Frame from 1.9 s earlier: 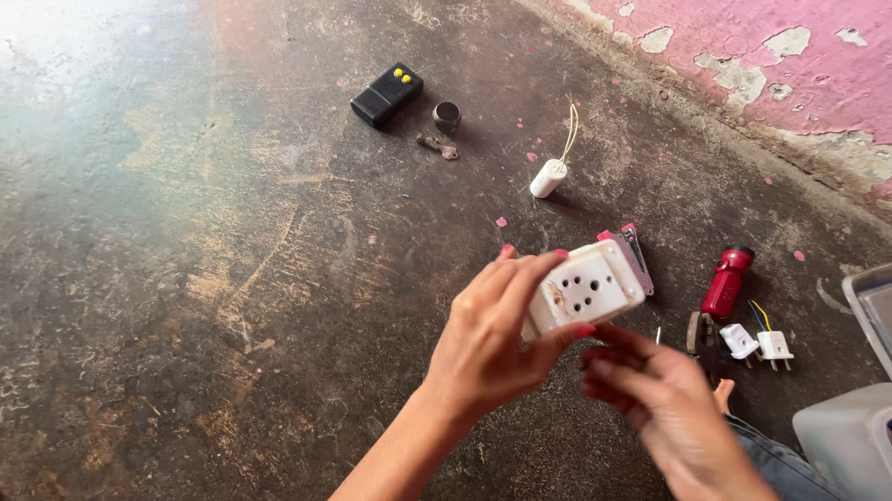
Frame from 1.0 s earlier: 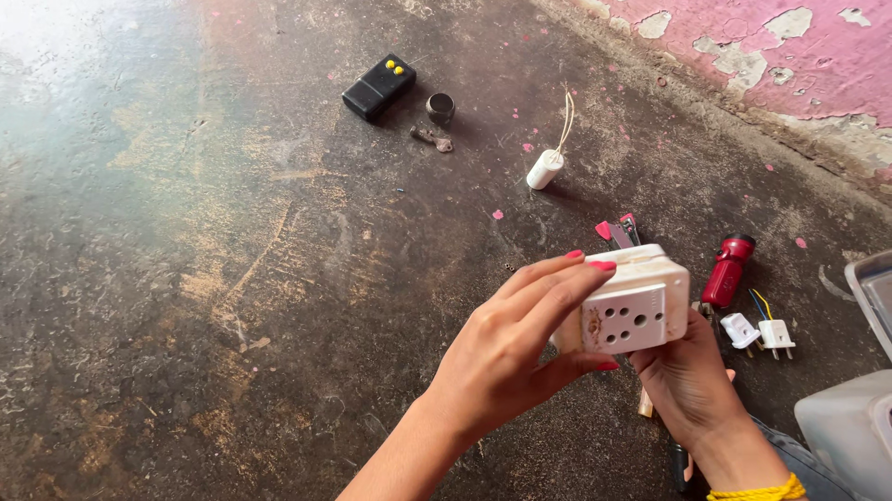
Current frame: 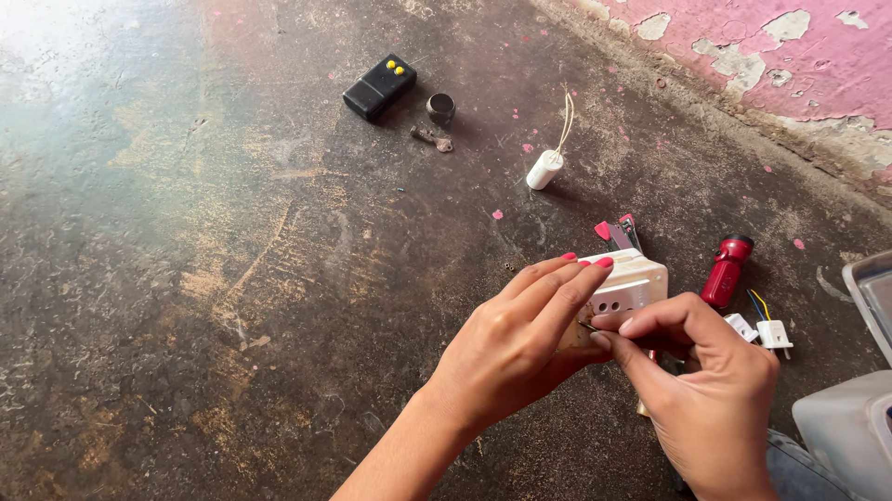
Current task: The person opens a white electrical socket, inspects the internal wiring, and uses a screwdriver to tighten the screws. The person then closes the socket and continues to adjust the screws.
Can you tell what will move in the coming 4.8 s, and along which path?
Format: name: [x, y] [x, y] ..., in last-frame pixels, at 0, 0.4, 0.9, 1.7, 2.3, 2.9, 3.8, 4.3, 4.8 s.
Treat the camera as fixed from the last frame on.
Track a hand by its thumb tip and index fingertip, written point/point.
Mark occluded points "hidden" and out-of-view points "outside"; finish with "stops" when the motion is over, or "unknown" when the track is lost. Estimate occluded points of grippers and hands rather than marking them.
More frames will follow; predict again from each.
white hinged electrical socket box: [617, 292] [618, 288] [627, 286] [606, 300] [582, 306] [460, 271] [476, 271] [487, 279] [447, 287]
left hand: [606, 356]/[602, 258] [610, 355]/[603, 257] [611, 355]/[618, 270] [610, 352]/[584, 268] [593, 351]/[587, 282] [411, 259]/[443, 253] [450, 268]/[474, 262] [421, 277]/[461, 272] [392, 287]/[431, 273]
right hand: [612, 332]/[628, 330] [624, 327]/[639, 324] [608, 324]/[643, 310] [678, 315]/[663, 297] [645, 302]/[606, 294] [539, 293]/[535, 278] [477, 286]/[518, 223] [535, 286]/[547, 239] [488, 299]/[501, 258]

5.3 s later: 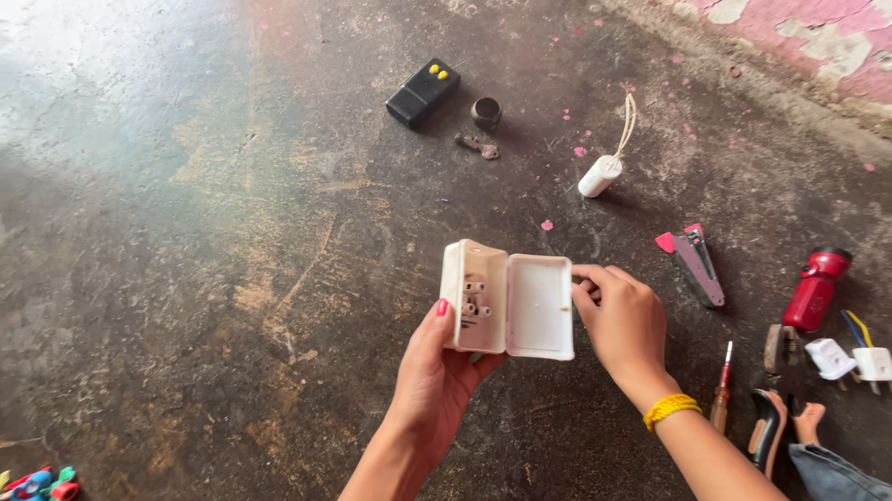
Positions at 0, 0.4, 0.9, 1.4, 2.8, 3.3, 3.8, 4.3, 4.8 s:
white hinged electrical socket box: [505, 301] [537, 312] [570, 327] [582, 343] [595, 344] stops
left hand: [446, 300]/[477, 294] [465, 297]/[499, 301] [502, 307]/[531, 292] [535, 318]/[560, 292] [545, 314]/[573, 291] stops
right hand: [575, 290]/[574, 277] [572, 291]/[577, 285] [612, 292]/[619, 280] [598, 308]/[603, 291] [637, 311]/[622, 306] [631, 316]/[612, 294] [633, 312]/[611, 290] [639, 307]/[625, 299] [631, 313]/[616, 290]

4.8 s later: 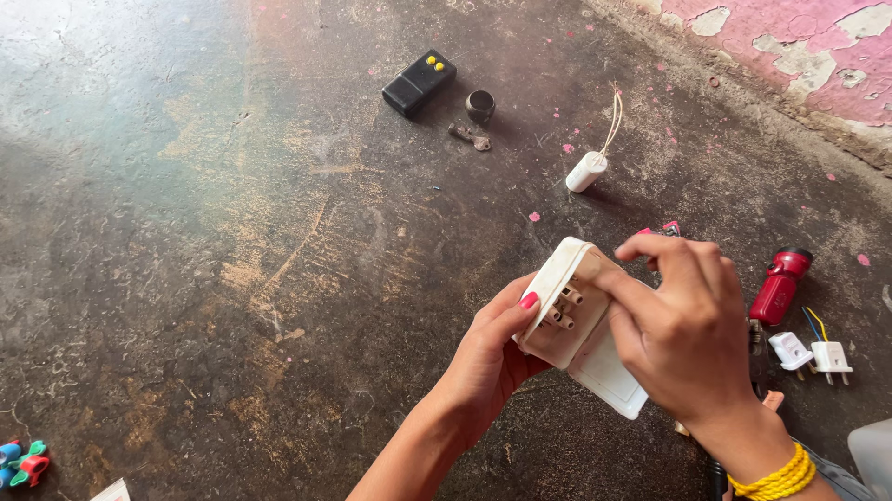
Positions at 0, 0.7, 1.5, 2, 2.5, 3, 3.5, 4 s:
white hinged electrical socket box: [580, 324] [580, 323] [575, 324] [542, 315] [515, 302] [467, 296] [496, 295] [550, 321]
left hand: [536, 292]/[563, 272] [537, 292]/[563, 272] [529, 292]/[558, 272] [496, 293]/[517, 274] [463, 279]/[483, 270] [399, 282]/[423, 294] [505, 341]/[478, 296] [556, 375]/[528, 312]
right hand: [616, 296]/[604, 273] [616, 290]/[602, 266] [619, 287]/[604, 278] [591, 290]/[554, 267] [617, 264]/[606, 246] [558, 276]/[558, 267] [553, 277]/[558, 275] [600, 303]/[591, 304]

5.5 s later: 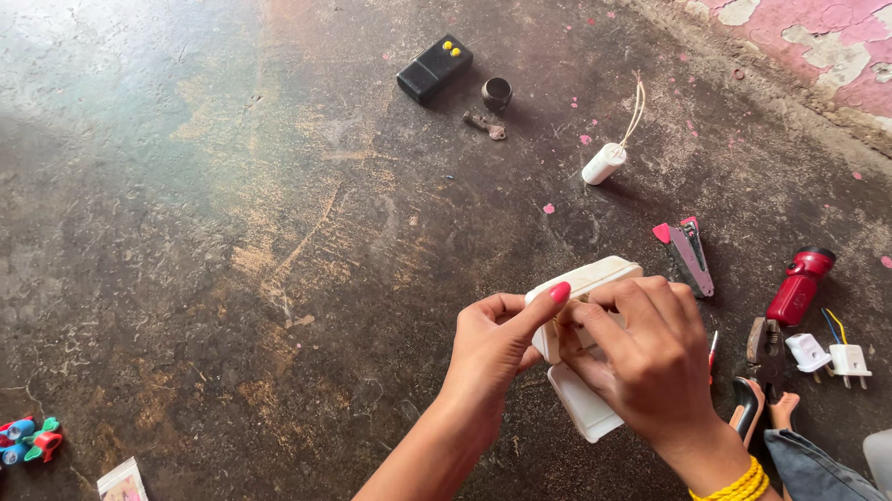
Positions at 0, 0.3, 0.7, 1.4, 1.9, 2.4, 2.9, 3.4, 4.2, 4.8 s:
white hinged electrical socket box: [577, 331] [571, 336] [568, 336] [570, 340] [569, 322] [572, 322] [567, 320] [568, 318] stops
right hand: [559, 344]/[576, 313] [561, 337]/[573, 311] [568, 323]/[574, 308] [567, 322]/[567, 309] [578, 357]/[566, 320] [572, 353]/[571, 325] [577, 352]/[573, 311] [563, 361]/[560, 317] [560, 360]/[548, 311] [566, 354]/[566, 322]

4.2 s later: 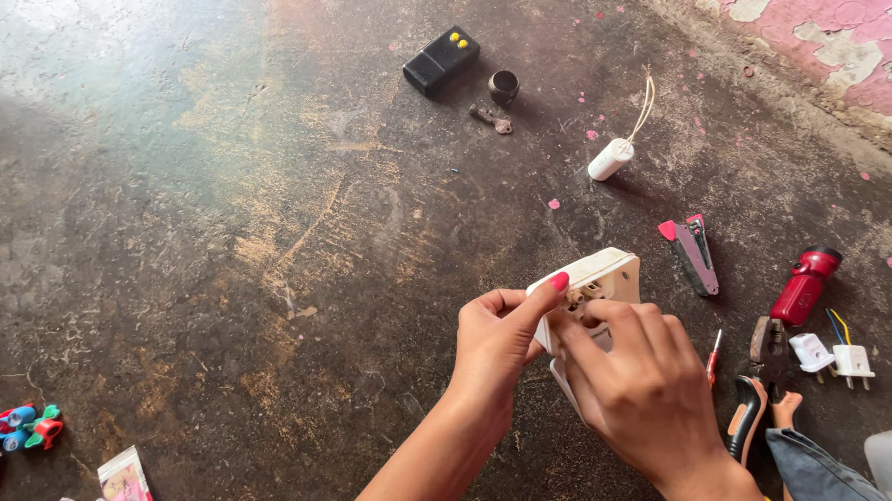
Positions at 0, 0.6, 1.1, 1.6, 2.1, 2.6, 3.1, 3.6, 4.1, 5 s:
white hinged electrical socket box: [577, 312] [573, 308] [578, 312] [580, 314] [577, 314] [577, 313] [581, 325] [599, 305] [597, 309] [625, 332]
small metal screw: hidden hidden hidden hidden hidden hidden hidden hidden [606, 345] [647, 365]
left hand: [559, 279]/[551, 304] [556, 278]/[547, 301] [562, 283]/[553, 303] [564, 284]/[553, 305] [562, 284]/[551, 306] [558, 285]/[550, 305] [530, 281]/[525, 305] [609, 329]/[563, 305] [561, 296]/[519, 252] [609, 355]/[578, 297]
right hand: [567, 356]/[556, 307] [573, 351]/[574, 319] [568, 357]/[558, 306] [572, 351]/[571, 303] [570, 354]/[574, 299] [574, 358]/[576, 296] [671, 389]/[663, 369] [668, 318]/[601, 309] [647, 326]/[614, 298] [658, 348]/[656, 333]

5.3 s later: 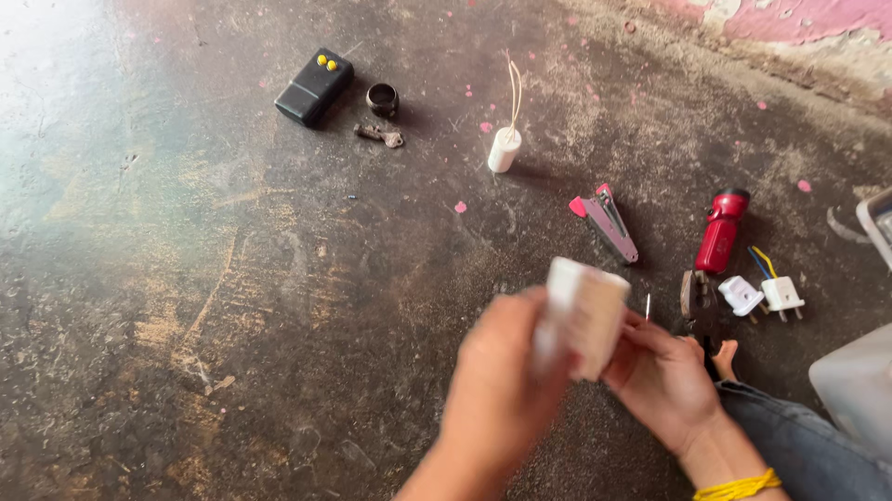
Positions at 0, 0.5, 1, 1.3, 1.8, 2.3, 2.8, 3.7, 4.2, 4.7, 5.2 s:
white hinged electrical socket box: [580, 320] [634, 377] [554, 304] [545, 311] [546, 310] [537, 316] [543, 314] stops
red and amber tester screwdriver: [648, 308] [648, 308] [648, 308] [648, 308] [637, 329] [613, 324] [611, 307] [596, 293] [595, 290] [597, 291] [584, 291]
left hand: [566, 353]/[546, 303] [688, 448]/[715, 418] [537, 338]/[494, 274] [549, 368]/[514, 263] [558, 357]/[554, 271] [554, 359]/[531, 249] [562, 361]/[539, 260] [565, 359]/[545, 260] stops
right hand: [625, 313]/[592, 294] [636, 306]/[581, 298] [601, 299]/[593, 289] [576, 308]/[595, 297] [622, 347]/[645, 328] [620, 325]/[617, 303] [622, 309]/[615, 295] [600, 289]/[620, 278] [617, 277]/[608, 270] [601, 286]/[611, 267] [578, 270]/[604, 267]

